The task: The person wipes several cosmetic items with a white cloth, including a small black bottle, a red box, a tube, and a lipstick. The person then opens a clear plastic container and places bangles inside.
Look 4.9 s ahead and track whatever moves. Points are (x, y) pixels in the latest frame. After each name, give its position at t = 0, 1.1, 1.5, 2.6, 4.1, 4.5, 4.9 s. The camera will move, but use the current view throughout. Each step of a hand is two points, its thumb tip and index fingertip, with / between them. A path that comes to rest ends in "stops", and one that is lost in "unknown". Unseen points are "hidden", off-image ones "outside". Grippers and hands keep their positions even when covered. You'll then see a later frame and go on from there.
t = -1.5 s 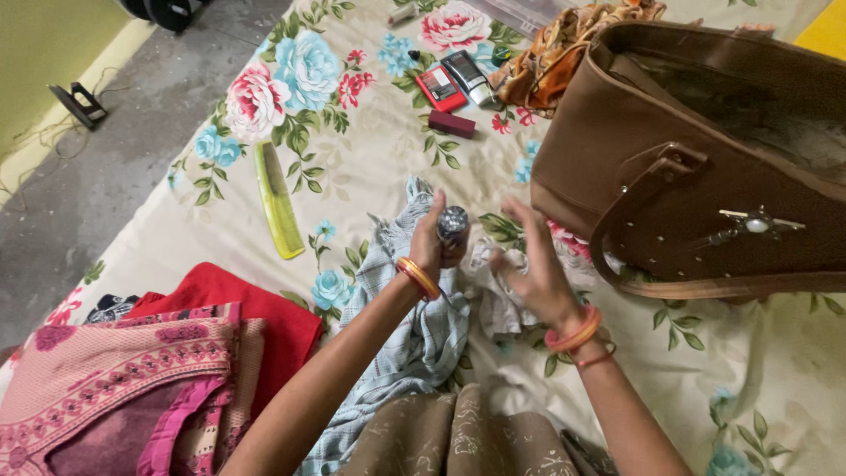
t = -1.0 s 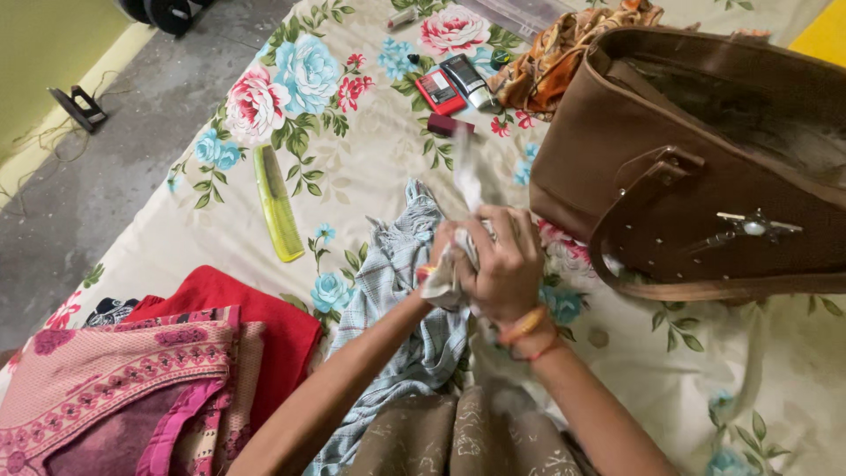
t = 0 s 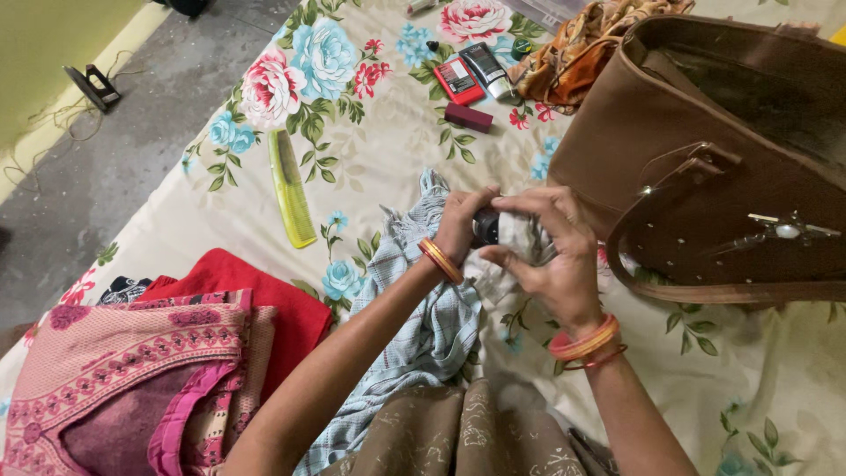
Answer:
small black bottle: (486, 227) (501, 211) (497, 228) hidden (493, 192) stops
white cloth: (518, 251) (511, 256) (501, 261) (488, 261) (506, 236) (480, 241) (533, 266)
left hand: (491, 188)/(498, 216) (488, 179)/(494, 210) (496, 216)/(513, 221) (488, 236)/(488, 250) (468, 186)/(487, 188) (479, 213)/(478, 223) (471, 188)/(481, 215)
right hand: (481, 255)/(503, 207) (483, 255)/(519, 204) (472, 242)/(504, 226) (502, 209)/(498, 219) (533, 264)/(531, 216) (501, 234)/(500, 207) (537, 251)/(520, 247)

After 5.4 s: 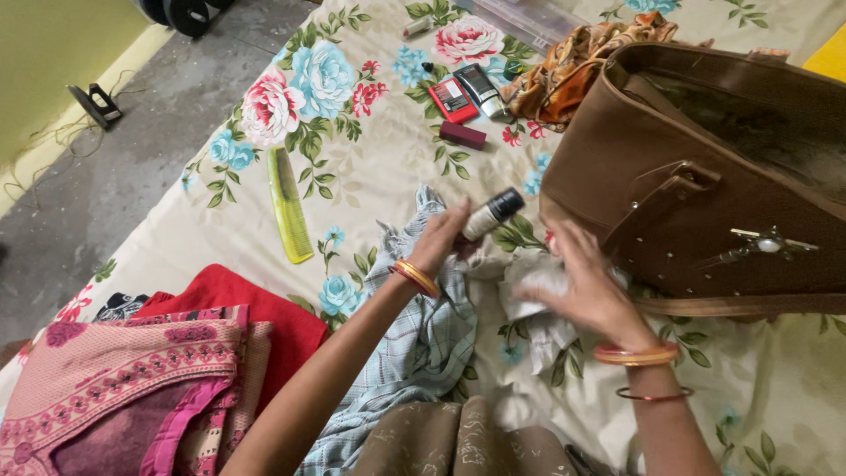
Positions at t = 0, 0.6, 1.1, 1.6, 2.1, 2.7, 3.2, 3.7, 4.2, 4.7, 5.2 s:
small black bottle: (492, 214) (540, 229) (548, 240) (548, 235) (554, 217) (550, 229) (553, 215) (531, 218) (513, 220) (523, 227) (490, 213)
left hand: (464, 201)/(479, 233) (534, 257)/(539, 207) (532, 252)/(549, 210) (534, 246)/(544, 201) (540, 233)/(551, 188) (533, 235)/(548, 191) (541, 249)/(551, 211) (412, 203)/(503, 203) (408, 198)/(503, 196) (462, 195)/(515, 199) (465, 211)/(484, 201)
right hand: (517, 291)/(545, 213) (543, 250)/(549, 202) (536, 263)/(543, 220) (530, 258)/(548, 215) (533, 235)/(574, 201) (531, 242)/(571, 231) (526, 235)/(559, 188) (487, 250)/(467, 232) (519, 232)/(516, 203) (502, 246)/(518, 206) (498, 284)/(517, 235)

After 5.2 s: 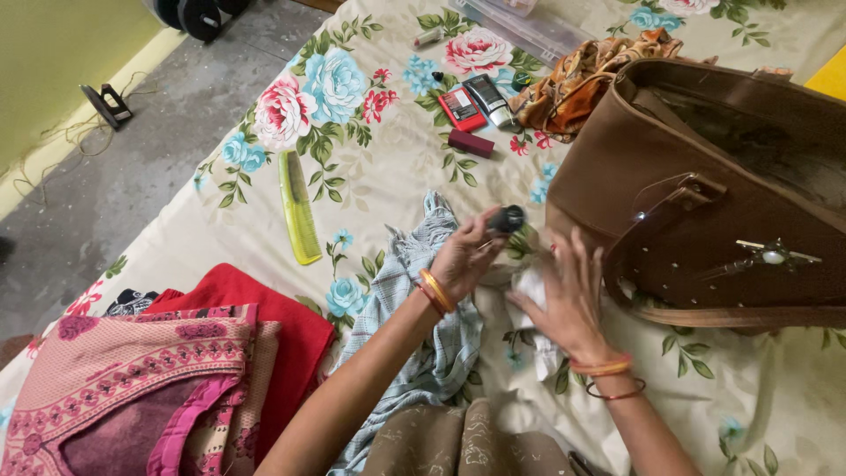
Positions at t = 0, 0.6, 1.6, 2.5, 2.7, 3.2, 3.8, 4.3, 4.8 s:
small black bottle: (504, 221) hidden (484, 242) (488, 236) (491, 240) (500, 250) (502, 246) (503, 243) (528, 251)
white cloth: (533, 301) (522, 267) (518, 278) (528, 258) (512, 254) (541, 296) (502, 290) (519, 293) (572, 246)
left hand: (479, 218)/(497, 209) (466, 234)/(483, 237) (463, 230)/(480, 219) (475, 246)/(489, 234) (486, 266)/(493, 260) (484, 258)/(491, 237) (483, 252)/(495, 248) (483, 251)/(493, 233) (511, 233)/(524, 260)
right hand: (511, 292)/(532, 244) (466, 238)/(475, 239) (521, 242)/(521, 231) (518, 259)/(526, 219) (481, 258)/(487, 236) (520, 261)/(513, 271) (495, 240)/(510, 227) (552, 223)/(532, 225) (548, 210)/(552, 202)

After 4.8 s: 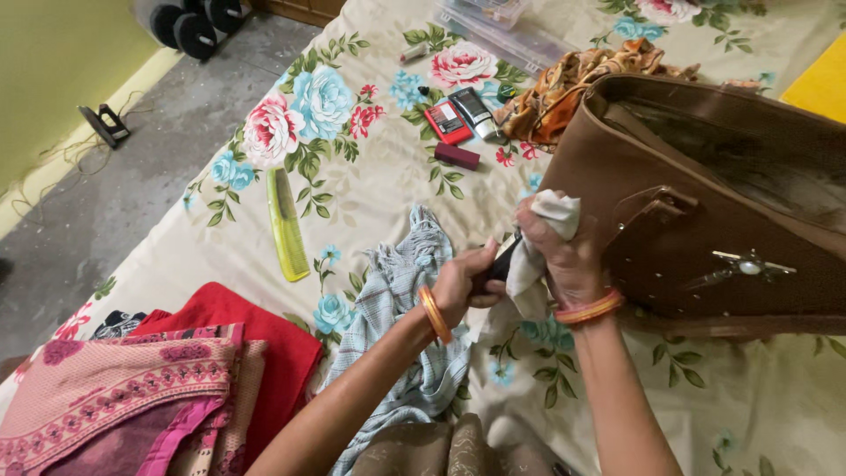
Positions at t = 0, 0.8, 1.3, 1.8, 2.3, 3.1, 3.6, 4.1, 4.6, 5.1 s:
small black bottle: (504, 259) (513, 209) (518, 242) (500, 237) (479, 253) (388, 211) stops
white cloth: (537, 254) (523, 253) (538, 258) (536, 255) (516, 270) (499, 275) (476, 271) (478, 241) (483, 244) (507, 262)
maroon lipstick: (456, 156) (456, 156) (456, 156) (456, 156) (456, 156) (456, 156) (455, 190) (453, 210) (451, 236) (482, 247)
left hand: (491, 241)/(505, 268) (488, 228)/(480, 216) (528, 256)/(515, 207) (503, 256)/(507, 216) (490, 276)/(487, 234) (447, 156)/(460, 128) (459, 196)/(467, 188) (470, 283)/(482, 258) (452, 267)/(457, 227) (471, 254)/(454, 207)
right hand: (522, 218)/(527, 210) (501, 241)/(519, 209) (561, 223)/(529, 235) (551, 235)/(542, 204) (512, 230)/(511, 222) (491, 236)/(503, 224) (481, 286)/(474, 250) (481, 213)/(482, 202) (468, 230)/(494, 213) (510, 230)/(489, 239)

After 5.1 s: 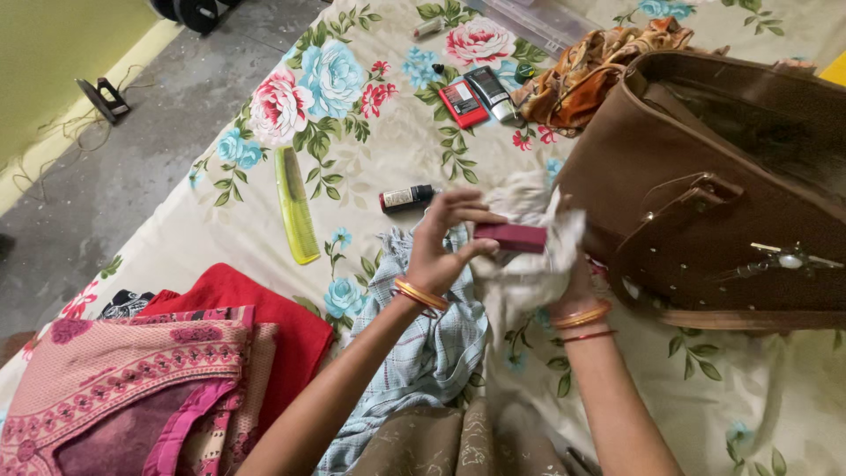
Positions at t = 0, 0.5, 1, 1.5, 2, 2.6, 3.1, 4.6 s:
white cloth: (531, 251) (552, 218) (552, 227) (545, 238) (505, 256) (484, 248) (490, 244) (501, 264)
maroon lipstick: (510, 237) (511, 255) (506, 224) (492, 228) (481, 227) (470, 226) (457, 222) (441, 206)
left hand: (495, 243)/(479, 195) (499, 243)/(502, 233) (502, 243)/(495, 215) (498, 241)/(488, 223) (479, 248)/(479, 224) (470, 248)/(468, 227) (469, 232)/(454, 225) (443, 216)/(430, 201)
right hand: (536, 219)/(513, 228) (540, 195)/(545, 195) (572, 190)/(555, 206) (549, 210)/(541, 208) (484, 233)/(493, 231) (482, 215)/(500, 220) (497, 210)/(507, 191) (500, 240)/(504, 217)

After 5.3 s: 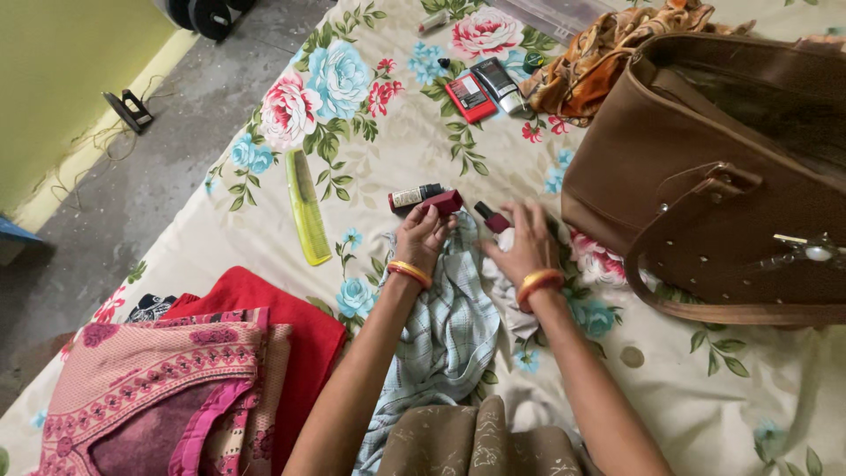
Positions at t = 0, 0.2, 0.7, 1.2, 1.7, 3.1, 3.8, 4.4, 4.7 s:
white cloth: (502, 284) (502, 284) (502, 284) (502, 284) (502, 284) (502, 284) (514, 277) (501, 239) (500, 248)
maroon lipstick: (442, 204) (442, 206) (475, 213) (484, 222) (475, 210) (406, 166) stops
small red box: (469, 97) (469, 97) (469, 97) (469, 97) (469, 97) (488, 171) (411, 158) (398, 152) (398, 152)
black tube with silver cap: (497, 85) (497, 85) (497, 85) (497, 85) (497, 85) (497, 85) (497, 85) (488, 74) (475, 106)
left hand: (430, 207)/(437, 199) (432, 208)/(437, 201) (454, 215)/(450, 205) (473, 231)/(465, 213) (467, 219)/(457, 198) (457, 165)/(501, 161) (431, 155)/(399, 135) (510, 119)/(516, 70) (504, 131)/(501, 115)
right hand: (489, 236)/(504, 220) (492, 225)/(503, 209) (496, 231)/(502, 207) (496, 237)/(506, 216) (518, 220)/(519, 203) (504, 227)/(501, 219) (516, 218)/(510, 225) (503, 184)/(501, 188) (501, 186)/(503, 186)

